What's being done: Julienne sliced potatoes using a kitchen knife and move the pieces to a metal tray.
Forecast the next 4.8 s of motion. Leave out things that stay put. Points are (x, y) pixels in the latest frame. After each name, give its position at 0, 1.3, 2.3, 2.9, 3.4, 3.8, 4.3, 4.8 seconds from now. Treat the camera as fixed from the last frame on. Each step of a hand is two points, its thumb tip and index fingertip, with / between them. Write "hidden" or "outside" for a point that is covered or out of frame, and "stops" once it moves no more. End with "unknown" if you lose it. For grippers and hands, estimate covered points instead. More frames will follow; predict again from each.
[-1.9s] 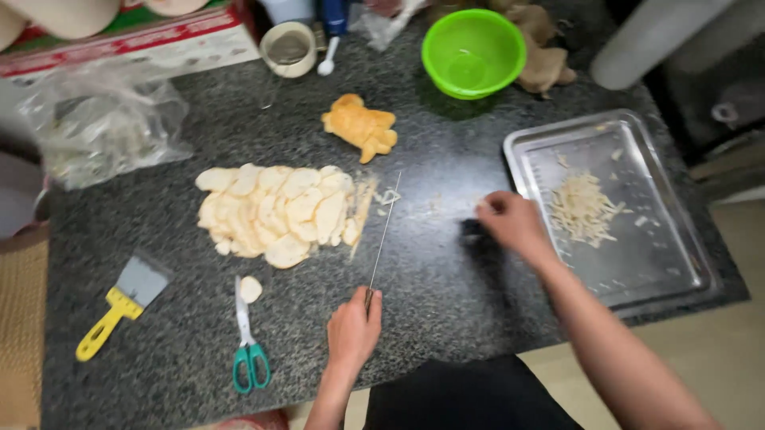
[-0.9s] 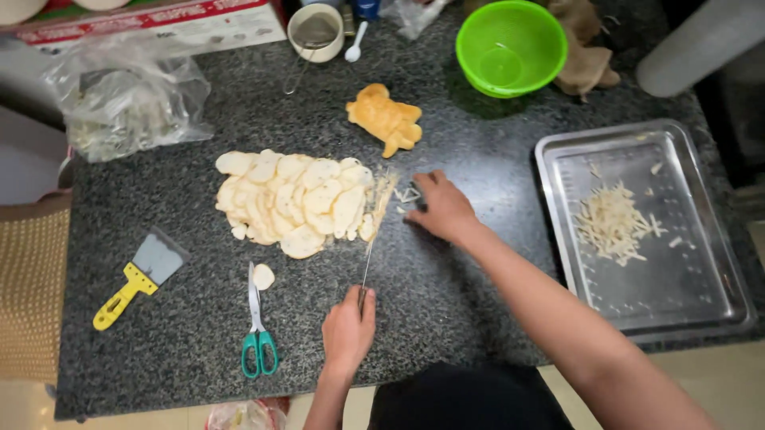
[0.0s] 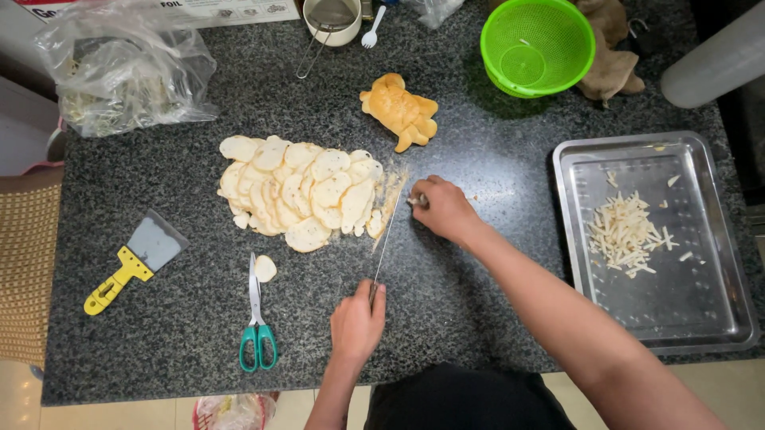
kitchen knife: (385, 244) (485, 286) (388, 254) (366, 300) (370, 291) (381, 275) (403, 270) (435, 276)
few loose potato strips: (416, 201) (585, 204) hidden hidden hidden hidden hidden hidden
small portion of sliced potato: (374, 223) (374, 223) (374, 223) (374, 218) (401, 205) (455, 226) (461, 234) (455, 235)
left hand: (381, 286)/(376, 292) (446, 314)/(440, 311) (361, 301)/(358, 300) (340, 333)/(336, 331) (344, 325)/(339, 324) (354, 318)/(342, 313) (392, 323)/(384, 320) (416, 333)/(404, 339)
right hand: (421, 207)/(417, 199) (583, 210)/(585, 196) (498, 203)/(497, 200) (368, 243)/(372, 213) (402, 215)/(403, 201) (456, 236)/(449, 217) (458, 250)/(467, 236) (453, 244)/(455, 237)

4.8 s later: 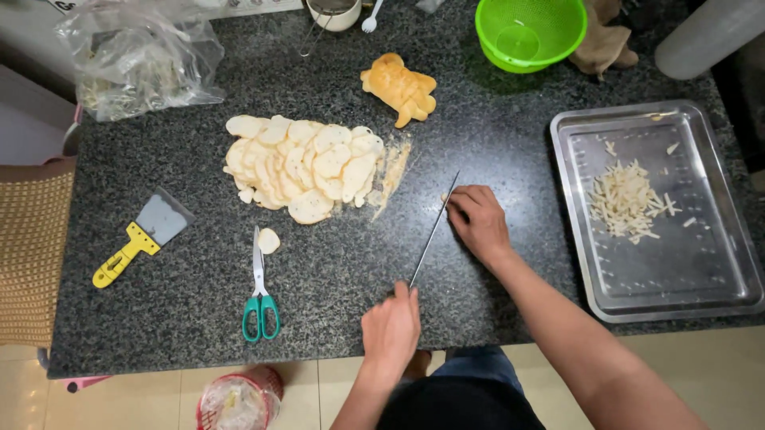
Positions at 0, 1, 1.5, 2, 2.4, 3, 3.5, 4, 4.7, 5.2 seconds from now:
kitchen knife: (432, 236) (420, 243) (426, 245) (422, 257) (427, 238) (434, 234) (423, 242) (433, 248) (431, 248) (440, 244)
left hand: (414, 291)/(403, 299) (403, 294)/(392, 303) (409, 298)/(397, 305) (405, 309)/(394, 316) (411, 288)/(400, 295) (415, 283)/(404, 289) (409, 289)/(398, 299) (414, 301)/(403, 309) (412, 301)/(403, 306) (423, 295)/(411, 301)

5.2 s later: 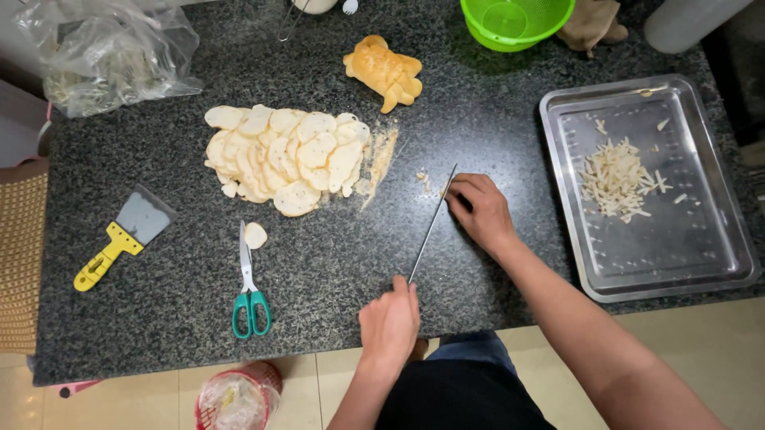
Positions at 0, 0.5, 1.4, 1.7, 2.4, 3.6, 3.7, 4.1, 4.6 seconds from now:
left hand: (413, 285)/(401, 292) (420, 272)/(408, 278) (412, 288)/(401, 297) (415, 291)/(404, 300) (410, 299)/(399, 304) (415, 290)/(403, 298) (416, 288)/(405, 294) (411, 289)/(401, 297) (407, 293)/(396, 300)

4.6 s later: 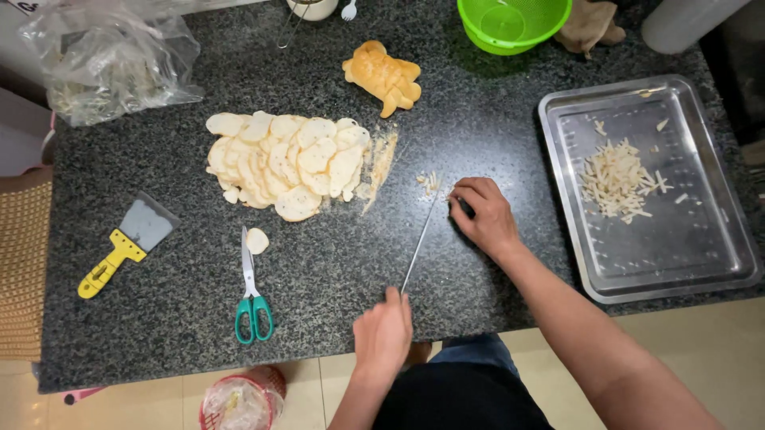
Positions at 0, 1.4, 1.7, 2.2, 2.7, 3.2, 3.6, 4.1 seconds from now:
kitchen knife: (420, 242) (429, 244) (426, 252) (433, 237) (436, 229) (427, 246) (435, 240) (437, 239)
left hand: (406, 297)/(395, 304) (411, 299)/(400, 306) (409, 307)/(399, 314) (416, 291)/(403, 298) (420, 281)/(408, 288) (411, 298)/(401, 306) (419, 295)/(406, 303) (423, 295)/(411, 304)

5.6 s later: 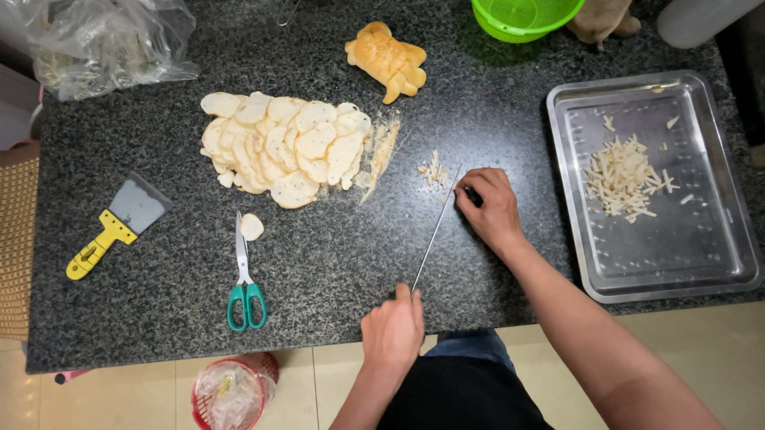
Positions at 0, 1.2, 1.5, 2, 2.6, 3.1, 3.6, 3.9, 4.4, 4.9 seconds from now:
kitchen knife: (433, 238) (432, 239) (432, 239) (423, 255) (390, 247) (382, 242) (375, 240) (382, 235) (404, 224) (480, 201)
small portion of sliced potato: (452, 184) (452, 181) (451, 180) (439, 176) (439, 176) (426, 170) (430, 165) (428, 172) (455, 173) (658, 172)
left hand: (417, 292)/(405, 302) (415, 293)/(403, 301) (413, 294)/(400, 303) (403, 310)/(392, 317) (384, 301)/(374, 310) (384, 299)/(375, 307) (381, 292)/(373, 303) (386, 286)/(377, 296) (404, 277)/(393, 289) (460, 254)/(442, 261)
right hand: (460, 191)/(462, 185) (459, 190)/(461, 184) (460, 189)/(462, 184) (461, 189)/(463, 184) (470, 171)/(468, 153) (429, 189)/(426, 155) (433, 177)/(427, 158) (434, 185)/(410, 159) (452, 179)/(448, 172) (665, 167)/(655, 164)

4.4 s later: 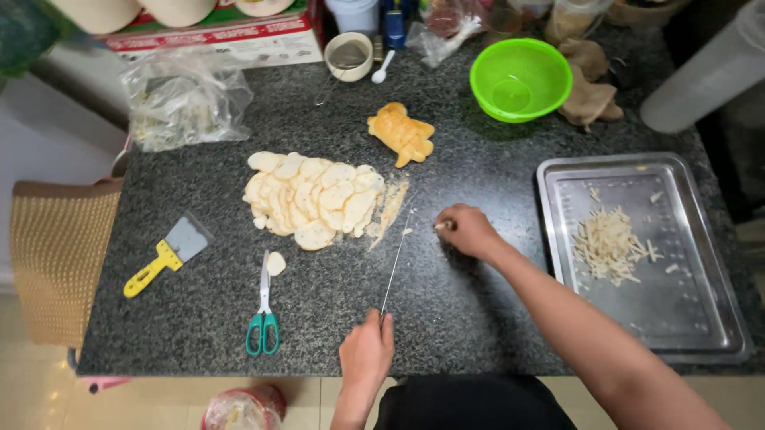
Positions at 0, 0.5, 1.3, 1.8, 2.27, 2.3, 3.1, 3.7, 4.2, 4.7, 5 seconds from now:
kitchen knife: (393, 266) (460, 251) (386, 255) (369, 258) (369, 259) (369, 259) (379, 251) (411, 240) (366, 249) (383, 240) (424, 237)
small portion of sliced potato: (443, 226) (625, 237) hidden hidden hidden hidden hidden hidden hidden hidden hidden
stray potato strips: hidden hidden (450, 226) (455, 222) (433, 224) (427, 223) (427, 226) (579, 222) hidden hidden hidden
left hand: (388, 315)/(379, 326) (439, 297)/(424, 303) (379, 308)/(370, 318) (368, 305)/(361, 313) (367, 300)/(360, 309) (366, 300)/(359, 309) (373, 300)/(363, 310) (398, 288)/(387, 294) (364, 289)/(355, 301) (377, 287)/(370, 294) (409, 285)/(398, 292)
right hand: (441, 231)/(438, 224) (629, 233)/(624, 230) (458, 230)/(445, 219) (459, 205)/(458, 200) (433, 225)/(440, 224) (427, 226)/(434, 224) (432, 226)/(434, 220) (569, 223)/(571, 216) (401, 211)/(404, 203) (432, 205)/(437, 204) (597, 225)/(602, 223)

